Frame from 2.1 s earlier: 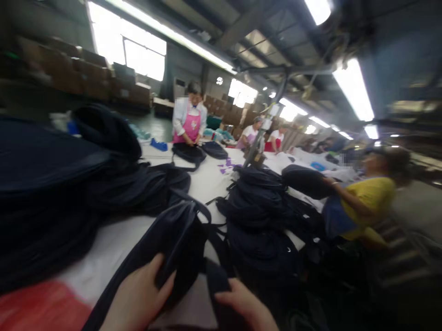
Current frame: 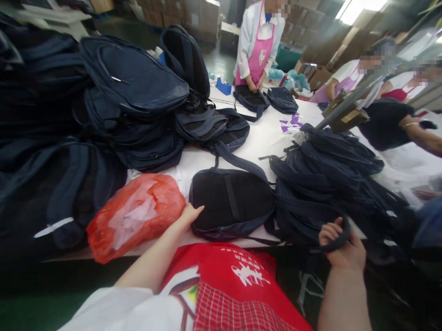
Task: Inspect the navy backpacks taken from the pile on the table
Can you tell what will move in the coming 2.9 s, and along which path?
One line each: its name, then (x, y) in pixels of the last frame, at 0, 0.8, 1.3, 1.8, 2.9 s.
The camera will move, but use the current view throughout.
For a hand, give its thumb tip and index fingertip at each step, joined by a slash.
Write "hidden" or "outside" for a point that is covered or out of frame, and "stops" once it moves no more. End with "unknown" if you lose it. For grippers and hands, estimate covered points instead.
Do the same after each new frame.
navy backpack: (233, 202) (234, 189) (236, 194) (234, 199) (233, 184)
left hand: (203, 207)/(196, 200) (223, 218)/(225, 214) (221, 240)/(222, 239) (237, 193)/(234, 201) (230, 199)/(223, 206)
right hand: (347, 228)/(340, 220) (319, 192)/(302, 189) (256, 199)/(260, 186) (249, 222)/(247, 227) (249, 169)/(250, 172)

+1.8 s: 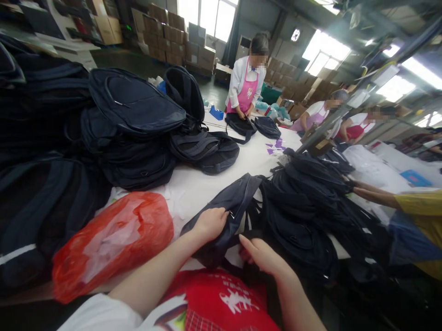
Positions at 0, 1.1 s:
navy backpack: (224, 219) (223, 204)
left hand: (227, 213)/(224, 221) (220, 219)/(214, 227)
right hand: (239, 242)/(236, 249) (239, 190)/(240, 192)

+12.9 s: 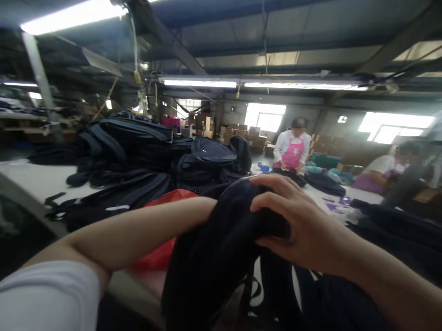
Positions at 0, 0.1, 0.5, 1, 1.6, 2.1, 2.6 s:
navy backpack: (221, 253) (225, 253) (222, 254) (207, 252) (202, 248) (207, 247) (213, 245)
right hand: (264, 230)/(256, 215) (279, 233)/(272, 223) (274, 250)/(265, 248) (258, 241)/(243, 236) (259, 217)/(240, 216) (256, 217)/(239, 209) (253, 196)/(234, 192)

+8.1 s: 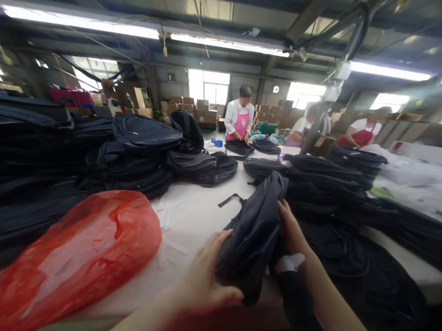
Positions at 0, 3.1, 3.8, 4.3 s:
navy backpack: (254, 234) (218, 233) (224, 205) (227, 202)
left hand: (237, 287)/(232, 233) (154, 278)/(169, 276) (215, 209)/(214, 185) (217, 204)/(215, 181)
right hand: (275, 208)/(273, 197) (272, 183)/(259, 186) (229, 219)/(227, 224) (232, 217)/(224, 217)

